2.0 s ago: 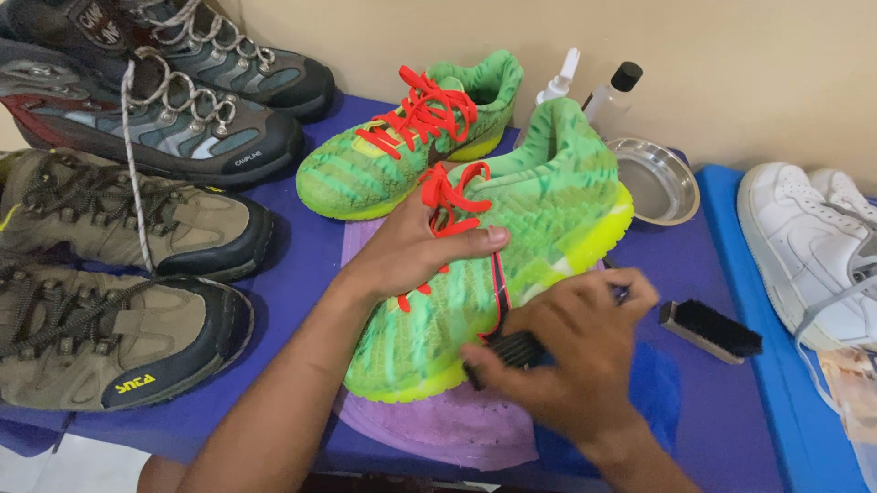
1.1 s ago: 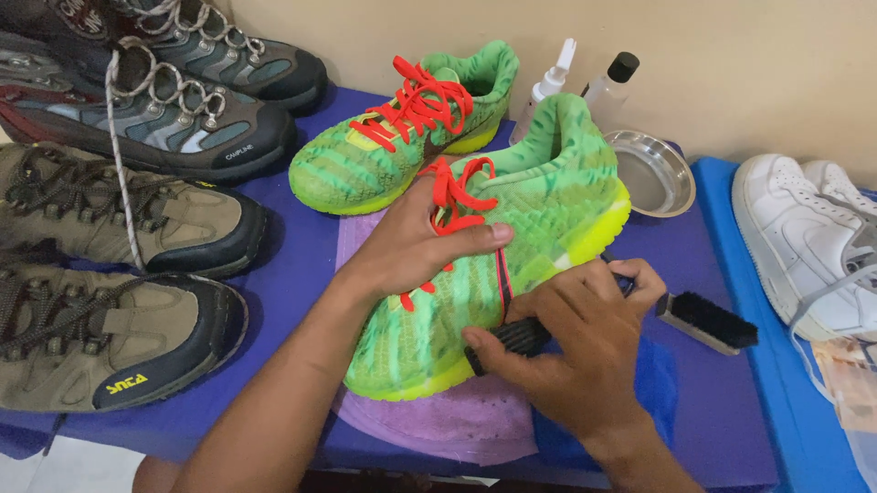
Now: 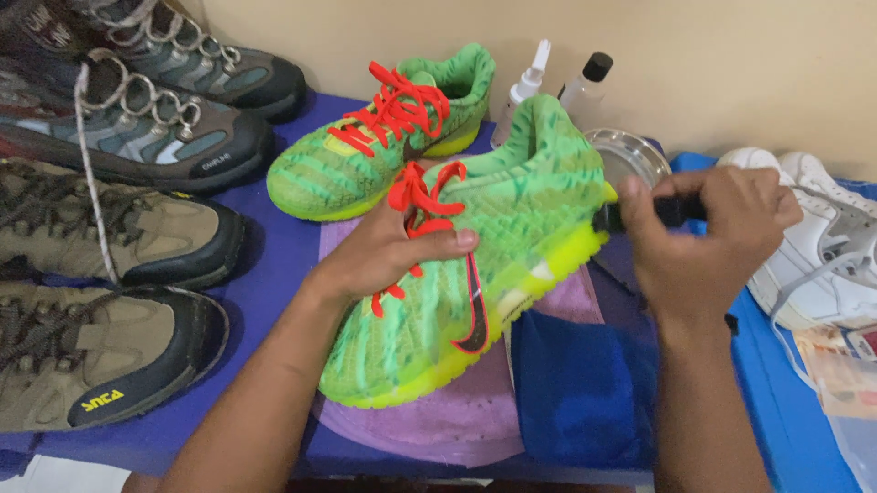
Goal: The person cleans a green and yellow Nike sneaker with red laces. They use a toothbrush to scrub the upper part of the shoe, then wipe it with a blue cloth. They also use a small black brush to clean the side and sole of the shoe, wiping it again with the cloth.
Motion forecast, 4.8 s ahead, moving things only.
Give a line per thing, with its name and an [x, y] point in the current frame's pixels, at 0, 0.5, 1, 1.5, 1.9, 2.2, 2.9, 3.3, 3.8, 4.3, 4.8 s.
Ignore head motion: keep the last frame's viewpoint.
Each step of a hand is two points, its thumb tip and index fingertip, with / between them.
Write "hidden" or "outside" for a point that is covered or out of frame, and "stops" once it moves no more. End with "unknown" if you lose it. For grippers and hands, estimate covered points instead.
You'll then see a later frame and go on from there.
small black handled brush: [667, 211] [647, 225] [665, 209] [626, 260] [565, 299] [551, 311] [638, 247] [591, 264] [672, 203] [484, 357] [496, 376]
left hand: [471, 239]/[468, 172] [459, 229]/[458, 171] [468, 234]/[469, 174] [461, 229]/[459, 174] [466, 219]/[460, 149] [466, 221]/[461, 150] [472, 233]/[477, 165] [468, 228]/[470, 168] [472, 240]/[493, 183] [473, 220]/[469, 205] [475, 219]/[453, 220]
right hand: [622, 179]/[658, 202] [597, 204]/[626, 222] [619, 175]/[637, 208] [602, 225]/[628, 260] [514, 278]/[564, 312] [503, 289]/[553, 316] [600, 205]/[645, 249] [538, 238]/[596, 277] [643, 160]/[665, 196] [422, 351]/[484, 372] [438, 364]/[492, 390]

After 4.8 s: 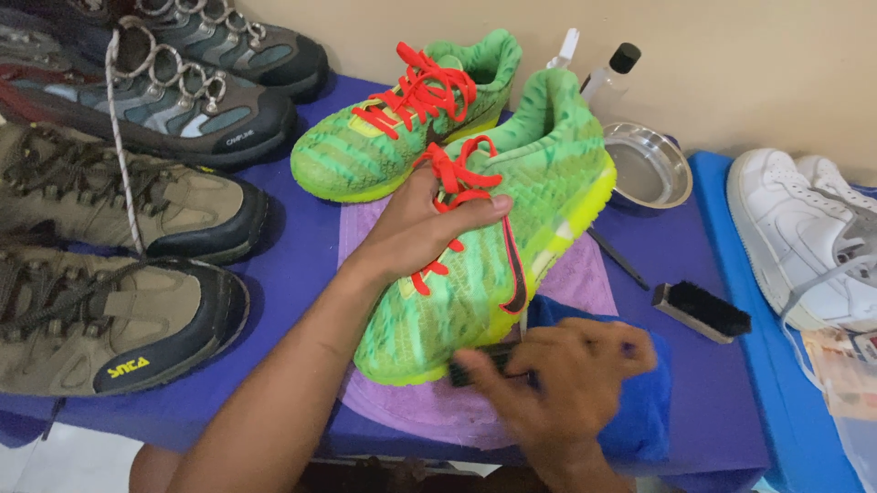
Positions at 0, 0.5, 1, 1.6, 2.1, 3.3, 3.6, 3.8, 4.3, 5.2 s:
green Nike sneaker with red laces: [493, 231] [507, 204] [517, 210] [503, 200] [511, 215] [515, 221] stops
small black handled brush: [521, 359] [528, 369] [505, 388] [613, 282] stops
blue cloth: [614, 390] [614, 390] [614, 390] [614, 390] [635, 394] [631, 276] [609, 233] [597, 242] [695, 229] [579, 315]
left hand: [508, 203]/[484, 203] [491, 165]/[470, 138] [496, 179]/[487, 149] [468, 172]/[469, 164] [478, 190]/[485, 172] [494, 197]/[458, 208] [488, 198]/[497, 174] [497, 207]/[498, 164] [497, 207]/[499, 189] [499, 201]/[493, 161]
right hand: [463, 345]/[516, 372] [463, 371]/[521, 395] [419, 399]/[486, 417] [602, 305]/[601, 298] [635, 388]/[635, 352] [641, 233]/[677, 229] [561, 212]/[654, 159] [583, 227]/[609, 213] [702, 193]/[720, 178] [550, 263]/[544, 288]

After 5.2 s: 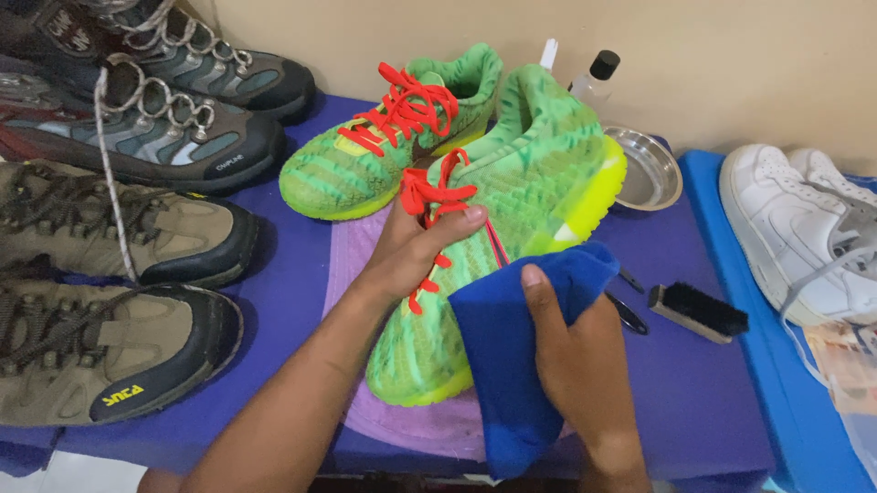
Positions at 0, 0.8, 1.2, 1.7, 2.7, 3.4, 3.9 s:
green Nike sneaker with red laces: [496, 236] [498, 234] [488, 229] [483, 224] [481, 218] stops
blue cloth: [518, 345] [505, 303] [452, 419] [457, 422] [467, 418] [508, 424] [652, 422]
left hand: [480, 214]/[473, 175] [483, 207]/[476, 205] [471, 198]/[471, 181] [467, 192]/[467, 180] [454, 191]/[454, 175] [444, 191]/[450, 167] [449, 193]/[452, 174]
right hand: [533, 273]/[529, 298] [514, 270]/[548, 251] [434, 393]/[449, 382] [457, 408]/[462, 363] [478, 389]/[477, 386] [498, 423]/[512, 391] [693, 372]/[684, 350]

